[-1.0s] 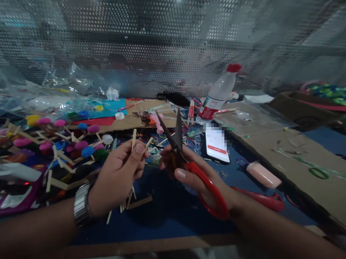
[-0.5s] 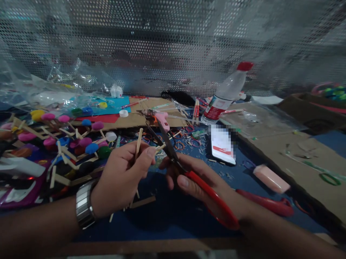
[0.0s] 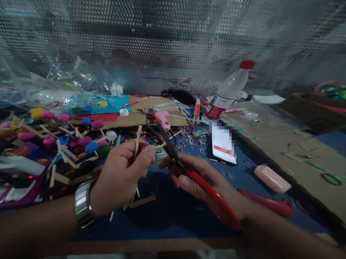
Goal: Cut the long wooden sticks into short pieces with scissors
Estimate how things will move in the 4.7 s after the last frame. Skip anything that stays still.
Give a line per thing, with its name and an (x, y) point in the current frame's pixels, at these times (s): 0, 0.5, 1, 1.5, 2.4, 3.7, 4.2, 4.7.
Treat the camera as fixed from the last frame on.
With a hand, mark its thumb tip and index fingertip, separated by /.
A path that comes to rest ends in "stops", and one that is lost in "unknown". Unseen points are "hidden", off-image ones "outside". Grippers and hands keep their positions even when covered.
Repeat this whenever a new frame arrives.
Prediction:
red-handled scissors: (177, 162) (176, 161) (178, 156) (178, 159) (178, 159) (190, 157) (201, 151) (197, 150)
short wooden stick piece: (160, 147) (160, 148) (161, 145) (162, 147) (161, 145) hidden (177, 174) (174, 173)
medium wooden stick piece: (138, 140) (139, 140) (136, 140) (137, 141) (136, 140) (163, 166) (161, 164) hidden
left hand: (155, 145)/(149, 158) (155, 146)/(148, 163) (160, 146)/(152, 155) (161, 149)/(154, 157) (160, 147)/(152, 156) (180, 173)/(172, 192) (175, 168)/(170, 185) (177, 173)/(175, 205)
right hand: (175, 182)/(161, 170) (163, 179)/(161, 172) (173, 173)/(162, 163) (172, 179)/(160, 165) (172, 179)/(161, 165) (173, 177)/(175, 169) (175, 178)/(181, 156) (172, 180)/(179, 155)

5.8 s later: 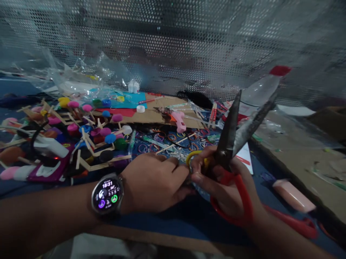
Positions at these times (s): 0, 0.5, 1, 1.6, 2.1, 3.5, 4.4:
red-handled scissors: (223, 158) (221, 153) (230, 152) (226, 155) (233, 158) (234, 157) (230, 156)
long wooden stick: hidden (168, 215) (179, 199) (179, 201) hidden (184, 213) (158, 188)
short wooden stick piece: (191, 174) (193, 171) (194, 168) (192, 172) hidden (196, 179) (196, 183)
left hand: (191, 189)/(178, 178) (198, 187)/(184, 195) (195, 174)/(183, 189) (195, 178)/(186, 193) (184, 186)/(178, 191) (202, 187)/(190, 206) (192, 176)/(195, 206)
right hand: (190, 176)/(200, 161) (190, 181)/(198, 159) (195, 168)/(206, 153) (192, 174)/(204, 157) (198, 180)/(205, 157) (200, 181)/(206, 159) (204, 179)/(206, 162)

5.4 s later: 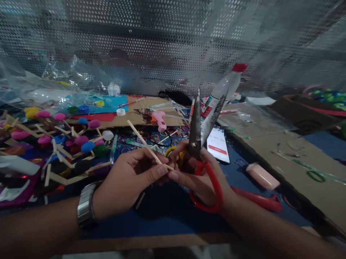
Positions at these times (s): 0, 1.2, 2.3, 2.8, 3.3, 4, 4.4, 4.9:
red-handled scissors: (195, 150) (197, 156) (198, 157) (196, 159) (193, 150) (190, 150) (189, 149) (196, 148)
long wooden stick: (147, 146) (151, 148) (157, 146) (157, 147) (164, 155) (172, 153) (173, 152) (160, 145)
short wooden stick piece: (169, 168) (162, 171) (164, 171) (163, 171) (167, 180) hidden hidden (163, 166)
left hand: (171, 166)/(167, 163) (168, 162)/(160, 170) (172, 167)/(162, 177) (169, 167)/(164, 178) (175, 183)/(168, 186) (172, 181)/(169, 185) (170, 180)/(166, 180) (168, 167)/(160, 168)
right hand: (170, 175)/(177, 155) (168, 182)/(177, 154) (164, 181)/(176, 156) (163, 183)/(174, 157) (169, 166)/(175, 155) (163, 180)/(177, 157) (164, 175)/(175, 155) (167, 173)/(178, 152)

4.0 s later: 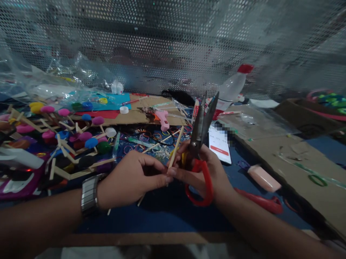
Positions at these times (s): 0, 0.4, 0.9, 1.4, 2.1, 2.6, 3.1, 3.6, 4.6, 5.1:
red-handled scissors: (195, 149) (193, 148) (200, 147) (200, 155) (202, 149) (207, 163) (209, 210) (204, 206) hidden hidden
long wooden stick: (175, 151) (177, 150) (163, 143) (164, 144) (160, 139) (167, 143) (181, 161) (181, 163) (200, 183) (204, 198)
short wooden stick piece: hidden hidden (166, 164) (166, 165) (164, 162) (167, 168) (172, 184) (170, 182) hidden hidden
left hand: (174, 179)/(171, 183) (172, 178)/(168, 178) (171, 165)/(163, 166) (174, 165)/(166, 167) (173, 163)/(163, 165) (177, 171)/(165, 171) (179, 191)/(174, 194) (178, 190)/(173, 189) (181, 195)/(177, 195) (184, 207)/(179, 208)
right hand: (167, 177)/(180, 155) (168, 172)/(178, 153) (171, 171)/(182, 150) (166, 171)/(180, 153) (176, 163)/(182, 150) (212, 180)/(191, 162) (212, 237)/(204, 232) (197, 224)/(202, 234) unknown

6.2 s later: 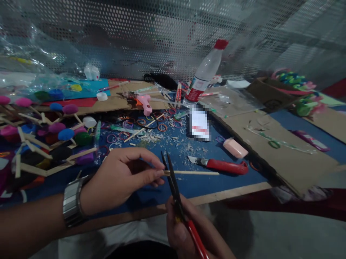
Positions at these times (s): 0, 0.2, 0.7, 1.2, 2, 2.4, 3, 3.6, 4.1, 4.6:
red-handled scissors: (178, 204) (177, 203) (182, 201) (179, 196) (207, 164) (215, 174) (217, 173) (220, 176) (221, 176) (224, 176)
long wooden stick: (190, 173) (190, 173) (198, 165) (156, 92) (183, 172) (188, 180) (193, 182) (196, 184) (198, 186) (201, 184)
short wooden stick piece: (167, 174) (165, 172) (165, 169) (159, 174) (147, 185) (151, 191) (160, 194) (161, 193) (162, 192) (164, 188)
left hand: (166, 171)/(162, 170) (164, 168)/(161, 166) (161, 169)/(154, 168) (131, 113)/(120, 114) (143, 185)/(132, 186) (156, 201)/(153, 187) (159, 197)/(157, 192) (164, 200)/(160, 198) (165, 199)/(159, 200) (167, 198)/(161, 190)
right hand: (178, 227)/(163, 220) (176, 226)/(164, 224) (174, 224)/(167, 217) (161, 211)/(161, 204) (147, 187)/(177, 174) (162, 186)/(188, 180) (172, 187)/(194, 178) (173, 187)/(197, 181) (174, 189)/(199, 181) (176, 182)/(200, 177)

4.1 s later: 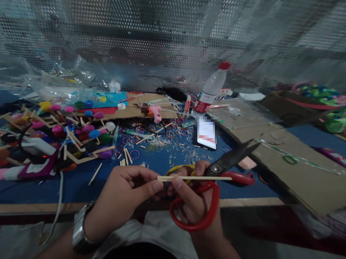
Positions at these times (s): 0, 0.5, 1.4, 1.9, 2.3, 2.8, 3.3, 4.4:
red-handled scissors: (213, 171) (216, 173) (213, 172) (200, 187) (189, 199) (175, 214) (172, 209) (172, 211)
long wooden stick: (194, 178) (197, 177) (192, 178) (166, 154) (180, 176) (185, 181) (181, 178) (180, 181)
short wooden stick piece: (165, 180) (167, 178) (164, 178) (147, 162) (158, 180) (163, 186) (162, 183) (160, 184)
left hand: (167, 184)/(162, 186) (168, 183)/(165, 180) (162, 175)/(157, 179) (144, 162)/(141, 166) (154, 179)/(152, 183) (157, 184)/(154, 188) (156, 181)/(153, 185) (159, 185)/(152, 184)

